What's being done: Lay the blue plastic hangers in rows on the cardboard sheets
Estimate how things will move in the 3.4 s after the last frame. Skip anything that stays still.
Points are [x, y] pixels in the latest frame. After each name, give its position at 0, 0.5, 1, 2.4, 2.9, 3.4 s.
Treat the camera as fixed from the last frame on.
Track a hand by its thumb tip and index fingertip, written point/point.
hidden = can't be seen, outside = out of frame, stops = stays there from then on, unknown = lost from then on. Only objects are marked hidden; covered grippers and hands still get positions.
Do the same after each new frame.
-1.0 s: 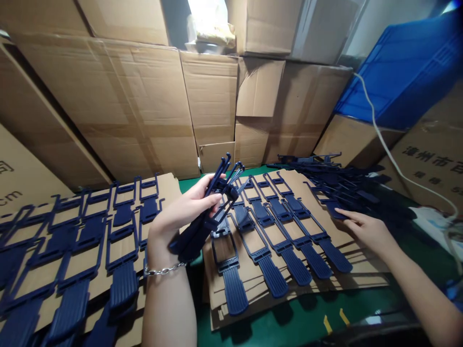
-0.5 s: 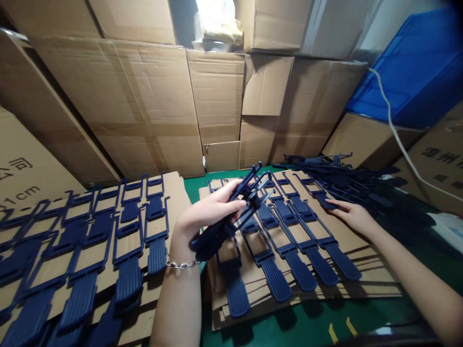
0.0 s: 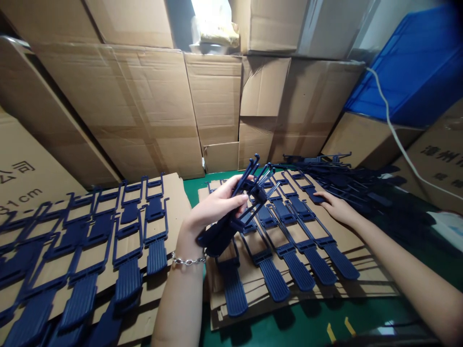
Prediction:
bunch of blue plastic hangers: [235, 212] [250, 201] [249, 196] [161, 292] [185, 288] [198, 284]
blue plastic hanger: hidden [273, 193] [319, 208] [334, 216] [343, 233] [343, 233]
left hand: [250, 197]/[253, 178] [259, 185]/[258, 169] [259, 184]/[253, 168] [194, 297]/[190, 275] [219, 282]/[212, 269] [224, 282]/[214, 264]
right hand: [320, 201]/[313, 195] [287, 198]/[286, 206] [324, 197]/[318, 203] [322, 215]/[331, 206] [331, 208]/[336, 208] unknown

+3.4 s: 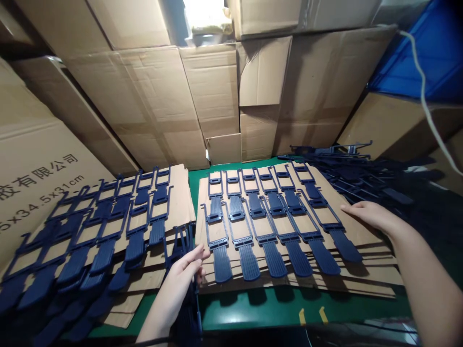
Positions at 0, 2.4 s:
bunch of blue plastic hangers: [184, 256] [169, 311]
blue plastic hanger: [309, 184] [327, 202]
blue plastic hanger: [333, 228] [379, 291]
cardboard sheet with rows of hangers: [276, 224] [291, 256]
left hand: [204, 257]/[202, 243] [198, 307]/[201, 294]

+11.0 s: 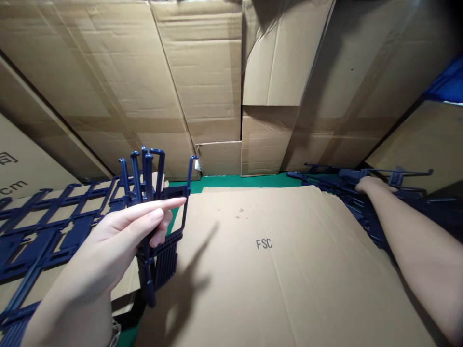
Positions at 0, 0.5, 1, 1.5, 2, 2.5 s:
bunch of blue plastic hangers: [152, 227] [158, 228] [157, 236] [141, 227] [154, 226] [160, 224]
tangled cluster of blue hangers: hidden [370, 180] [328, 186] [197, 206] [182, 205] [178, 211]
left hand: [163, 209]/[175, 201] [172, 202]/[185, 197] [172, 208]/[188, 195] [152, 199]/[166, 190] [147, 193]/[138, 193] [126, 184]/[135, 179]

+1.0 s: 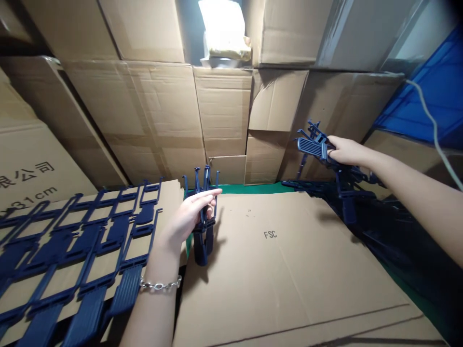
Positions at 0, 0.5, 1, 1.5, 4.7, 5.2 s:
bunch of blue plastic hangers: [203, 217] [188, 213] [196, 213] [200, 211] [196, 222] hidden
tangled cluster of blue hangers: [315, 187] [241, 190] [220, 196] [216, 200] hidden hidden
blue plastic hanger: hidden hidden hidden hidden [248, 150] [192, 219]
left hand: [215, 197]/[221, 191] [198, 192]/[203, 188] [192, 190]/[185, 189] [179, 182]/[185, 179] [212, 195]/[215, 192] unknown

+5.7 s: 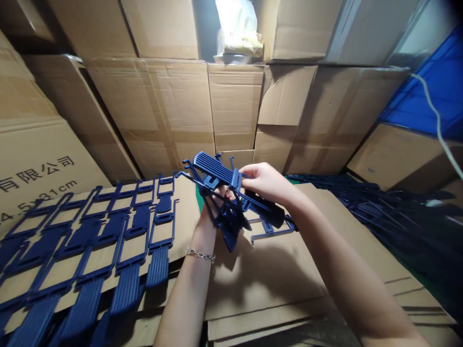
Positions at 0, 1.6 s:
blue plastic hanger: [231, 178] [224, 166]

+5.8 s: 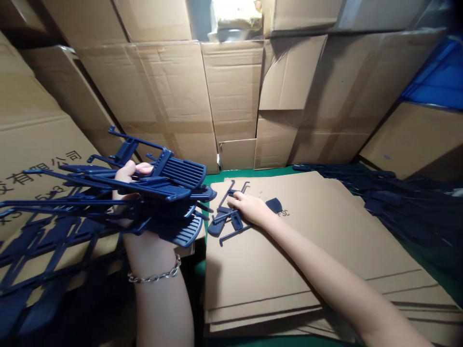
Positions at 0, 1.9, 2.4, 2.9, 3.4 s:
bunch of blue plastic hangers: [145, 193] [125, 201] [123, 199] [122, 197] [127, 196]
blue plastic hanger: [245, 220] [245, 220] [245, 220] [246, 217] [239, 242]
blue plastic hanger: [227, 207] [224, 209] [216, 209] stops
left hand: [138, 167]/[143, 171] [112, 175]/[115, 192] unknown
right hand: [238, 206]/[230, 203] [227, 231]/[222, 228] [217, 236]/[219, 230] [235, 204]/[242, 207] [217, 237]/[215, 222]

